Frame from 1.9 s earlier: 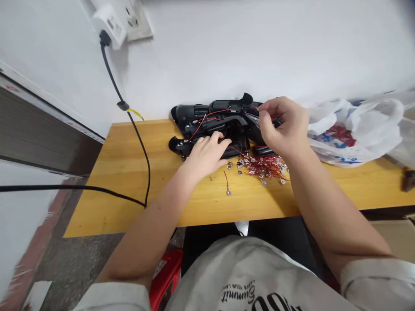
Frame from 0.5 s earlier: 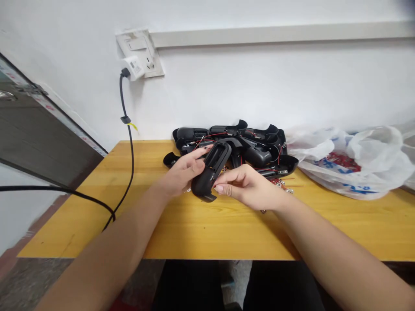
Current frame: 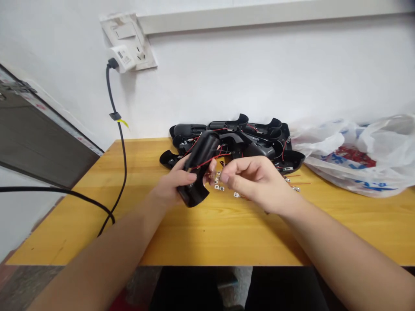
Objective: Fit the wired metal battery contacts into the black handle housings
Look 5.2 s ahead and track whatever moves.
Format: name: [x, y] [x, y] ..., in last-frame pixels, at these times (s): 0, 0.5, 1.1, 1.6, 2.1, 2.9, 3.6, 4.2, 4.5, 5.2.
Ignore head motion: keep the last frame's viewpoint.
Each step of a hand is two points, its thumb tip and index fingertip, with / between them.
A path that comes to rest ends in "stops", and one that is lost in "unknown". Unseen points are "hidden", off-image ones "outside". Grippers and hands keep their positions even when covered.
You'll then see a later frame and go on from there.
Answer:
black handle housing: [198, 168] [208, 171] [204, 170] [203, 169] [208, 168] [213, 169] [217, 175] [215, 174] [216, 176] [215, 172]
left hand: [201, 179]/[215, 159] [214, 172]/[218, 154] [219, 170]/[218, 159] [221, 169]/[217, 164] [227, 173]/[227, 168] [230, 182]/[231, 173] [222, 186]/[228, 172] [224, 186]/[226, 170] [221, 185]/[226, 169] [220, 171]/[221, 156]
right hand: [220, 179]/[224, 187] [226, 177]/[226, 182] [218, 174]/[226, 187] [221, 174]/[234, 185] [223, 175]/[235, 188] [225, 178]/[237, 189] [225, 183]/[231, 193] [224, 180]/[233, 194] [224, 178]/[233, 192] [224, 161]/[232, 172]

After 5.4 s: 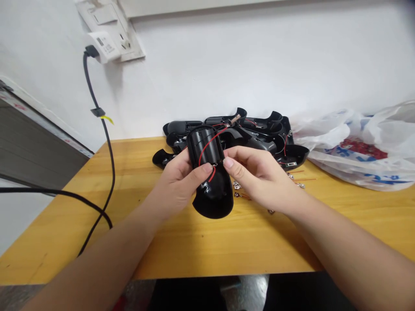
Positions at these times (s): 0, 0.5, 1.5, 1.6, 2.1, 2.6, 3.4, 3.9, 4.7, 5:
black handle housing: [209, 171] [210, 169] [214, 164] [215, 166] [219, 167] [208, 164] [213, 178] [212, 181] stops
red-wired battery contact: [214, 168] [216, 167] [223, 173] [222, 174] [223, 175] [217, 167] [218, 167] [217, 174] [216, 178] [217, 178]
left hand: [214, 168]/[215, 152] [213, 167]/[216, 150] [224, 179]/[224, 159] [223, 180]/[226, 165] [221, 184]/[230, 172] [214, 170]/[217, 160] [213, 166]/[222, 156] [214, 174]/[221, 161] [215, 178]/[221, 162] [215, 180]/[220, 160]
right hand: [221, 161]/[221, 170] [223, 166]/[225, 146] [222, 171]/[224, 188] [222, 171]/[225, 188] [223, 171]/[226, 182] [221, 169]/[236, 195] [212, 172]/[225, 173] [213, 179]/[233, 182] [212, 189]/[222, 191] [212, 186]/[216, 188]

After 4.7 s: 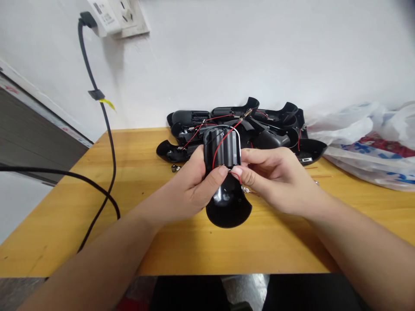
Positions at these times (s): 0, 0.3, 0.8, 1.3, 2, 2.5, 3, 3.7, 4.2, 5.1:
black handle housing: [226, 176] [225, 176] [223, 177] [229, 176] [227, 165] [181, 143] [186, 155] [235, 210] stops
red-wired battery contact: [231, 171] [232, 171] [230, 172] [234, 179] [230, 162] hidden hidden hidden hidden hidden
small metal spring contact plate: hidden hidden hidden hidden hidden hidden [219, 163] [221, 166] [222, 167] [228, 163]
left hand: [229, 172]/[235, 154] [229, 174]/[234, 152] [230, 170]/[230, 156] [228, 188]/[228, 161] [212, 145]/[225, 138] [186, 120]/[185, 133] [197, 135]/[195, 139] [239, 189]/[230, 194] [240, 184]/[226, 195] [227, 158]/[226, 185]
right hand: [229, 183]/[237, 186] [228, 180]/[230, 183] [225, 180]/[234, 187] [233, 188]/[239, 192] [241, 149]/[237, 155] [210, 187]/[213, 190] [214, 172]/[214, 180] [226, 170]/[219, 169] [225, 171]/[221, 170] [233, 165]/[231, 169]

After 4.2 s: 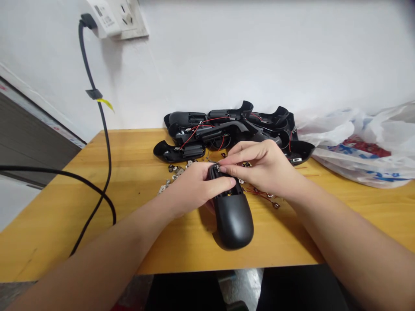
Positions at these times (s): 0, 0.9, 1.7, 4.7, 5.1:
black handle housing: [178, 153] [178, 153] [178, 153] hidden [165, 142]
left hand: [235, 182]/[222, 193] [223, 158]/[222, 183] [220, 167]/[218, 188] unknown
right hand: [221, 170]/[218, 169] [228, 163]/[227, 168] [231, 169]/[232, 174] [191, 201]/[187, 195] [191, 194]/[188, 196]

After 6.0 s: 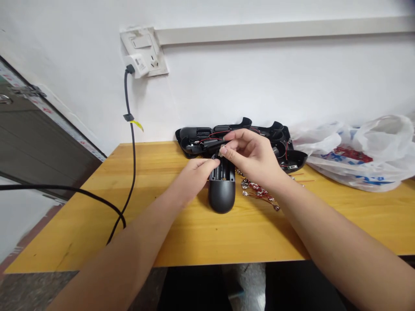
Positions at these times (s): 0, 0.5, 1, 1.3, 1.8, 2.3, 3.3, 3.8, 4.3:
black handle housing: [222, 184] [224, 183] [223, 183] [223, 183] [223, 191] [225, 194] [228, 195] [227, 188] [209, 173]
small metal spring contact plate: [220, 154] [216, 153] [217, 153] [214, 153] [217, 158] [219, 158] [220, 162] [218, 155] hidden
left hand: [221, 159]/[219, 170] [221, 158]/[221, 170] [220, 157]/[221, 167] [220, 157]/[221, 168] [220, 161]/[214, 177] [218, 154]/[217, 173] [215, 165]/[216, 181] [212, 160]/[211, 174] [220, 171]/[213, 154]
right hand: [221, 150]/[221, 142] [220, 153]/[220, 154] [219, 153]/[220, 152] [218, 155]/[219, 153] [218, 161]/[221, 157] [223, 160]/[224, 161] [224, 162]/[224, 165] [224, 156]/[219, 152] [227, 166]/[242, 170]

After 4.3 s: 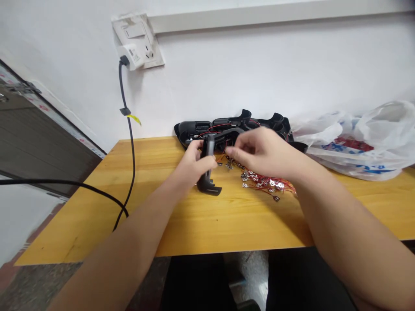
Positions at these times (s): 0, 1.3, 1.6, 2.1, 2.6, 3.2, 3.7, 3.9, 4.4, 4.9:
black handle housing: [208, 166] [205, 163] [205, 165] [206, 166] [203, 161] [206, 156] [208, 158] [209, 159] [213, 162] [213, 147]
red-wired battery contact: hidden [224, 151] [223, 149] [221, 155] [216, 155] [217, 153] [216, 158] [218, 159] [222, 160] [219, 152]
left hand: [219, 163]/[212, 147] [223, 156]/[218, 148] [223, 155]/[214, 148] [223, 157]/[216, 148] [217, 153]/[211, 147] [197, 136]/[214, 138] [204, 147]/[216, 141] [217, 159]/[221, 145] [232, 169]/[228, 153] [221, 155]/[218, 139]
right hand: [226, 159]/[241, 162] [224, 137]/[231, 144] [228, 130]/[235, 139] [216, 152]/[229, 159] [217, 156]/[228, 162] [222, 156]/[231, 166] [223, 163]/[228, 173] [221, 164]/[232, 171] [221, 166]/[236, 171] [219, 152]/[226, 165]

